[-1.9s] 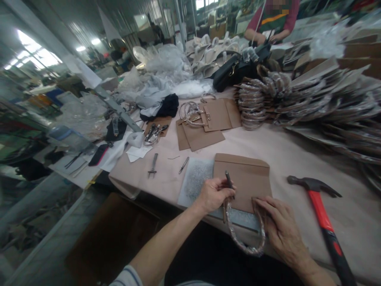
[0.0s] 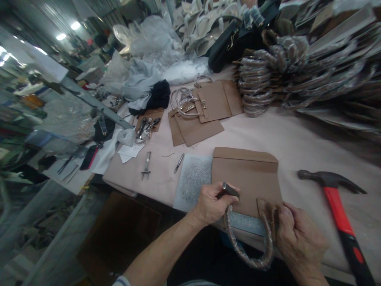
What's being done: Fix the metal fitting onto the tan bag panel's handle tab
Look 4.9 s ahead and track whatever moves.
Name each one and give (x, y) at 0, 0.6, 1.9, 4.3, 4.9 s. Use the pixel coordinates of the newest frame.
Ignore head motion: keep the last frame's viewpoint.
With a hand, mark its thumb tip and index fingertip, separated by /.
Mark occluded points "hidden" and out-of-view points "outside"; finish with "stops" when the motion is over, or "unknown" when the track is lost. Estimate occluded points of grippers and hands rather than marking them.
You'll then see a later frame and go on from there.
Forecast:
red and black claw hammer: (336, 208) (336, 208) (336, 208) hidden (299, 189)
dark metal hole punch: (230, 190) (233, 193) (238, 193) (244, 194) (241, 196)
left hand: (236, 198)/(237, 192) (238, 201)/(241, 197) (243, 201)/(244, 199) stops

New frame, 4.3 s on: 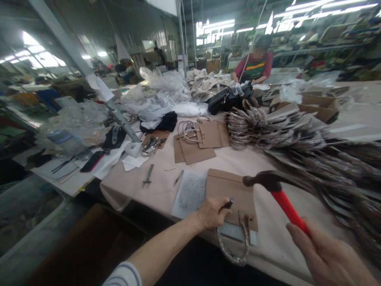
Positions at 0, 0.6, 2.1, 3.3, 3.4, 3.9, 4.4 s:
dark metal hole punch: (229, 204) (227, 206) (223, 199) (216, 188) (216, 188) (217, 190) (218, 191)
left hand: (230, 212)/(231, 208) (230, 211)/(230, 209) (228, 205)/(228, 201) (223, 191)/(219, 188) (223, 191)/(220, 188) (223, 193)/(221, 191) (227, 196)/(223, 193)

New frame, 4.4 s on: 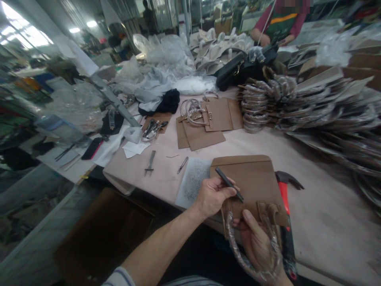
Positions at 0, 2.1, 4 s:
red and black claw hammer: (285, 201) (287, 204) (318, 206)
dark metal hole punch: (229, 184) (250, 200) (249, 203)
left hand: (241, 190)/(234, 185) (245, 204)/(244, 201) (249, 206)/(249, 199)
right hand: (242, 207)/(240, 202) (284, 231)/(285, 229) (324, 227)/(328, 246)

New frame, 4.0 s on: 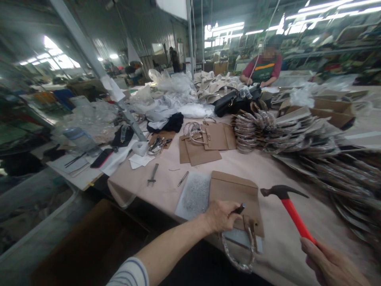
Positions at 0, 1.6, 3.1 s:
dark metal hole punch: (239, 209) hidden (172, 178)
slim silver metal tool: (183, 179) (185, 170) (230, 200)
left hand: (240, 216)/(240, 211) (186, 168)/(182, 169) (234, 206)/(234, 209)
right hand: (301, 235)/(306, 255) (238, 221)/(238, 209) (238, 225)/(239, 209)

